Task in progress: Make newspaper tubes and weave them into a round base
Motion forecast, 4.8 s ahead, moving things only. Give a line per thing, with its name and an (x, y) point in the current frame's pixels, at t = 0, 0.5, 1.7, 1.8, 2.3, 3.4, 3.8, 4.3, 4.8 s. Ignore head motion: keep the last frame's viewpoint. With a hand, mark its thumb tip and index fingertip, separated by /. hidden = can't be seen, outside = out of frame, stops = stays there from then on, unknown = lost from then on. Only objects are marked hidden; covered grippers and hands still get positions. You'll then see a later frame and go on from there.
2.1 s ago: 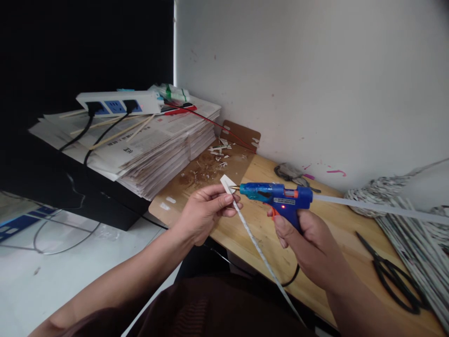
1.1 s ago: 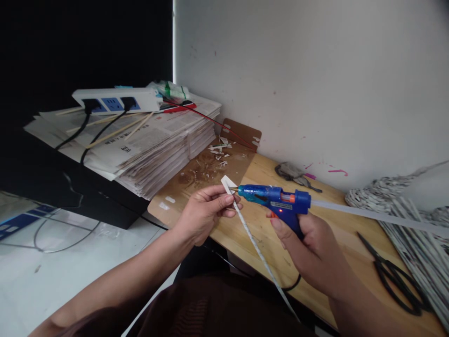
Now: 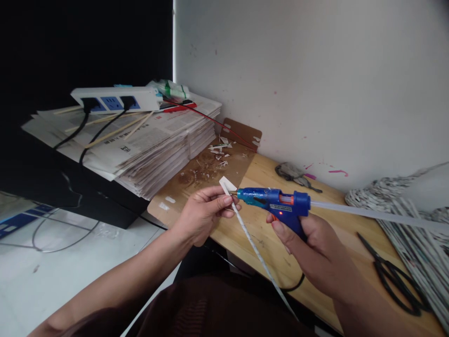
blue hot glue gun: (281, 203) (279, 201) (277, 202) (277, 202) (274, 201) (266, 199) (262, 197) (251, 171) (222, 176)
rolled newspaper tube: (258, 253) (259, 254) (257, 251) (257, 251) (254, 250) (249, 249) (247, 249) (232, 246) (209, 251)
left hand: (235, 198)/(235, 195) (237, 197)/(236, 193) (236, 196)/(235, 191) (235, 195)/(234, 191) (229, 194)/(229, 191) (226, 193)/(225, 189) (224, 194)/(224, 189) (205, 194)/(202, 189) (168, 197)/(167, 188)
right hand: (273, 223)/(269, 227) (271, 220)/(269, 226) (269, 221)/(264, 220) (269, 221)/(263, 219) (265, 218)/(260, 214) (257, 218)/(253, 212) (254, 216)/(250, 209) (247, 174)/(246, 188) (217, 188)/(216, 182)

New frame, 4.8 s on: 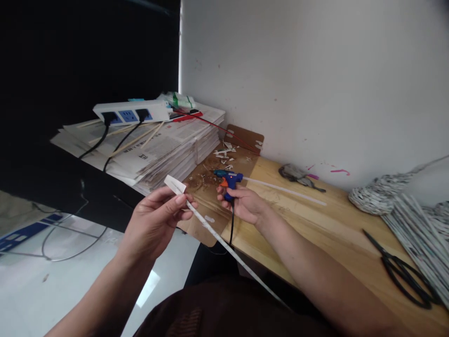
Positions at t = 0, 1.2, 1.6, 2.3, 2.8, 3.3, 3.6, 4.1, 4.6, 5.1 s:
rolled newspaper tube: (226, 245) (288, 225) (309, 237) (320, 253) (354, 300) (324, 258) (356, 307) (330, 264) (355, 298) (352, 297)
left hand: (188, 197)/(184, 190) (283, 209)/(277, 204) (305, 222)/(298, 216) (323, 239)/(314, 232) (329, 247)/(321, 241) (324, 246)/(317, 243) (329, 251)/(321, 246) (336, 257)/(326, 251) (323, 243)/(320, 243) (316, 215)/(313, 219)
right hand: (225, 190)/(225, 185) (290, 227)/(288, 230) (311, 241)/(308, 249) (318, 256)/(311, 263) (326, 258)/(317, 272) (327, 264)/(322, 276) (329, 260)/(325, 280) (333, 270)/(320, 278) (343, 264)/(338, 284) (340, 258)/(330, 275)

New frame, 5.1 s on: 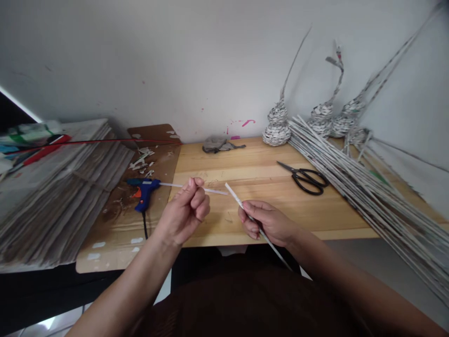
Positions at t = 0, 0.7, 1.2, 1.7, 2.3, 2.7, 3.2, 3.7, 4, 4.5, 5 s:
rolled newspaper tube: (258, 227) (258, 229) (241, 205) (247, 207) (241, 207) (246, 208) (246, 208) (238, 209) (239, 209) (238, 228) (236, 236)
left hand: (200, 182)/(206, 186) (237, 196)/(235, 196) (235, 198)/(235, 192) (197, 178)/(198, 184) (231, 196)/(230, 199) (195, 180)/(192, 191) unknown
right hand: (244, 202)/(243, 220) (243, 205)/(244, 223) (240, 209)/(237, 219) (244, 203)/(239, 215) (241, 210)/(238, 217) (242, 206)/(239, 216) (242, 207)/(240, 218) (233, 206)/(230, 218) (239, 212)/(236, 223) (240, 225)/(234, 245) (240, 240)/(233, 259)

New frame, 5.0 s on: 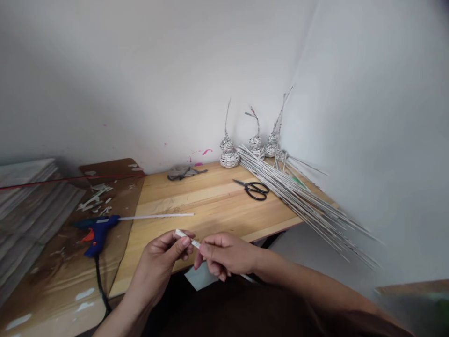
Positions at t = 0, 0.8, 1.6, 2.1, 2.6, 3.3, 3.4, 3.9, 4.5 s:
rolled newspaper tube: (199, 245) (198, 256) (199, 247) (197, 230) (198, 229) (199, 224) stops
left hand: (192, 238)/(193, 238) (191, 246)/(188, 249) (191, 236)/(192, 237) (190, 223)/(190, 224) (193, 223)/(191, 225) (195, 218)/(193, 222) (195, 217)/(193, 221) (196, 215)/(196, 218) (199, 214)/(199, 221)
right hand: (200, 245)/(198, 268) (199, 254)/(199, 282) (199, 242)/(201, 270) (198, 235)/(197, 247) (200, 231)/(196, 244) (199, 223)/(197, 240) (198, 224)/(196, 237) (200, 220)/(198, 237) (199, 225)/(198, 237)

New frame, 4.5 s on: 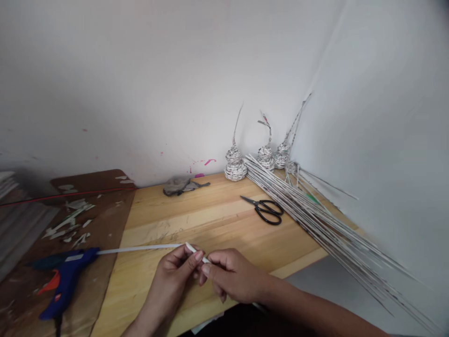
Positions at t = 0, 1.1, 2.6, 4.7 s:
blue hot glue gun: (70, 265) (70, 265) (70, 265) (18, 293)
rolled newspaper tube: (205, 260) (314, 205) hidden hidden
left hand: (204, 252)/(203, 258) (200, 249)/(201, 247) (203, 250)/(203, 249) outside
right hand: (204, 267)/(202, 283) (296, 189)/(293, 193) (281, 168)/(288, 170) unknown

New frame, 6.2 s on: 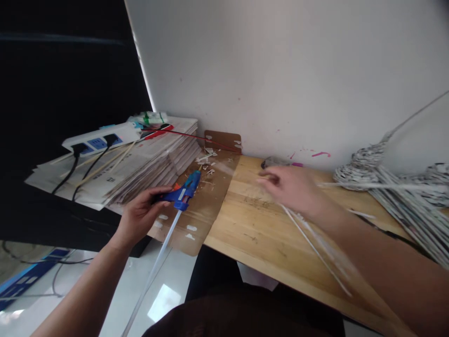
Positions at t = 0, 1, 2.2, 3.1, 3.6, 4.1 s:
blue hot glue gun: (182, 195) (176, 192) (181, 192) (187, 187) stops
woven newspaper base with spokes: (270, 178) (276, 193) (276, 193) (276, 193) (277, 183) (298, 172)
left hand: (170, 202)/(171, 189) (160, 201)/(162, 189) (167, 200)/(171, 189) (239, 193)/(243, 185) (282, 182)/(276, 178) (292, 171)/(289, 167)
right hand: (260, 181)/(261, 177) (215, 177)/(214, 170) (207, 172)/(210, 176) (313, 240)/(308, 246) (359, 277)/(347, 282) (318, 182)/(304, 190)

